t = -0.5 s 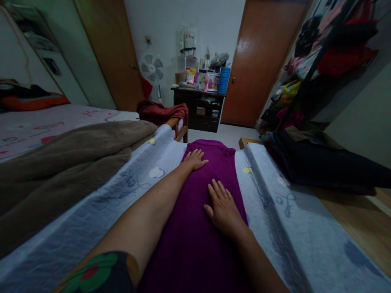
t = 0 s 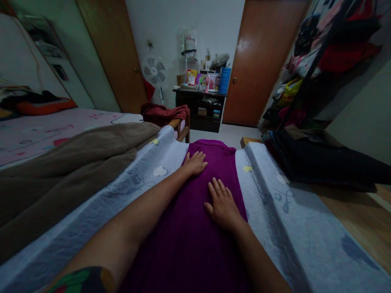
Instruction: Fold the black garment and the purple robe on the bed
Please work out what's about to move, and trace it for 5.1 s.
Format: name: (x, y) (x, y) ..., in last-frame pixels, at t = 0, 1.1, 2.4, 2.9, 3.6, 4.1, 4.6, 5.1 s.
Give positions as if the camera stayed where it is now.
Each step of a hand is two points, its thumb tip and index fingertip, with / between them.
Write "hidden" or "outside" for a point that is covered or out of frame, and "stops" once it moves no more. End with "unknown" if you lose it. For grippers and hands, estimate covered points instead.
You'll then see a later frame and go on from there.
purple fleece robe: (202, 202) (206, 208) (206, 206) (207, 205) (204, 203) (205, 202) (203, 202) (203, 199)
left hand: (207, 164)/(206, 156) (210, 193)/(204, 175) (193, 183)/(193, 176) (200, 184)/(193, 177) (184, 169)/(183, 166) (206, 168)/(203, 164) (205, 170)/(203, 164) (202, 158)/(204, 155)
right hand: (206, 203)/(209, 184) (225, 187)/(221, 177) (218, 177)/(213, 169) (223, 172)/(220, 171) (221, 177)/(219, 171) (216, 173)/(217, 172) (203, 183)/(207, 171) (203, 186)/(208, 172)

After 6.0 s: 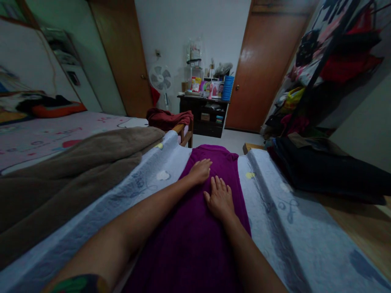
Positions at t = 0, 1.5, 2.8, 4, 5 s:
purple fleece robe: (205, 203) (206, 218) (205, 216) (202, 234) (202, 235)
left hand: (209, 169)/(212, 163) (204, 214)/(209, 204) (193, 182)/(197, 173) (177, 233)/(183, 205) (190, 247)/(193, 223)
right hand: (205, 191)/(212, 178) (206, 228)/(215, 205) (201, 255)/(204, 225) outside/(177, 276) (200, 255)/(193, 241)

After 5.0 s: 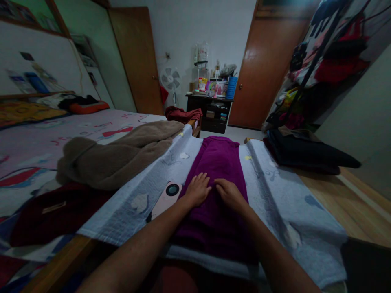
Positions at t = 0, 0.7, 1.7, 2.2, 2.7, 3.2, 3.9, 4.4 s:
purple fleece robe: (216, 181) (215, 178) (213, 176) (213, 174) (215, 174) stops
left hand: (209, 188)/(209, 178) (215, 193)/(212, 180) (214, 149)/(215, 148) (211, 147)/(213, 142) (214, 148)/(216, 145) (215, 151)/(215, 147) (216, 158)/(220, 152) (210, 152)/(212, 153)
right hand: (217, 185)/(211, 182) (209, 170)/(212, 161) (210, 170)/(213, 161) (211, 171)/(213, 161) (211, 171)/(213, 162) (222, 165)/(224, 158) (225, 162)/(221, 156) (222, 166)/(218, 160)

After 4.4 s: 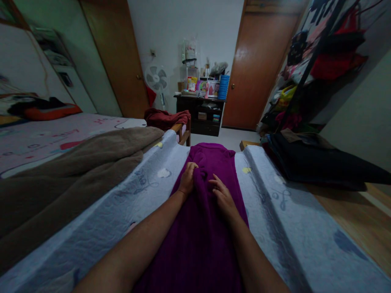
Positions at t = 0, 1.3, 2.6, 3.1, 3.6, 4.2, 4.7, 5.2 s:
purple fleece robe: (205, 201) (205, 202) (206, 200) (206, 201) (206, 201) (205, 201) (202, 207) (205, 215)
left hand: (197, 170)/(199, 170) (201, 173)/(205, 167) (202, 173)/(205, 167) (205, 173)/(207, 169) (207, 175)/(207, 168) (204, 173)/(205, 167) (204, 179)/(204, 169) (205, 214)/(207, 198)
right hand: (213, 191)/(208, 181) (214, 177)/(214, 173) (215, 174)/(212, 172) (219, 175)/(217, 174) (224, 173)/(219, 168) (204, 187)/(210, 173) (200, 221)/(206, 198) (202, 244)/(206, 218)

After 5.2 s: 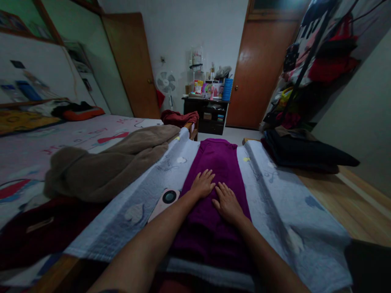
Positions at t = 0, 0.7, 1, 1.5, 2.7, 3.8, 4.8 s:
left hand: (215, 184)/(216, 175) (210, 213)/(213, 199) (210, 213)/(212, 199) (207, 222)/(211, 209) (207, 241)/(212, 226) (187, 232)/(197, 230) (221, 246)/(215, 230)
right hand: (214, 200)/(215, 186) (212, 214)/(212, 199) (214, 219)/(212, 205) (215, 227)/(211, 212) (220, 233)/(210, 225) (217, 232)/(211, 232) (236, 245)/(232, 230)

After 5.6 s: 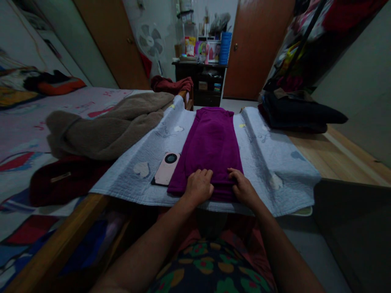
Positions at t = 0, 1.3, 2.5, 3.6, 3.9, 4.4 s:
left hand: (210, 184)/(212, 178) (208, 185)/(212, 177) (212, 184)/(213, 180) (212, 179)/(211, 179) (213, 184)/(213, 177) (202, 186)/(205, 170)
right hand: (237, 188)/(228, 180) (238, 190)/(232, 189) (229, 185)/(225, 184) (230, 178)/(227, 180) (230, 177)/(227, 182) (223, 183)/(220, 183)

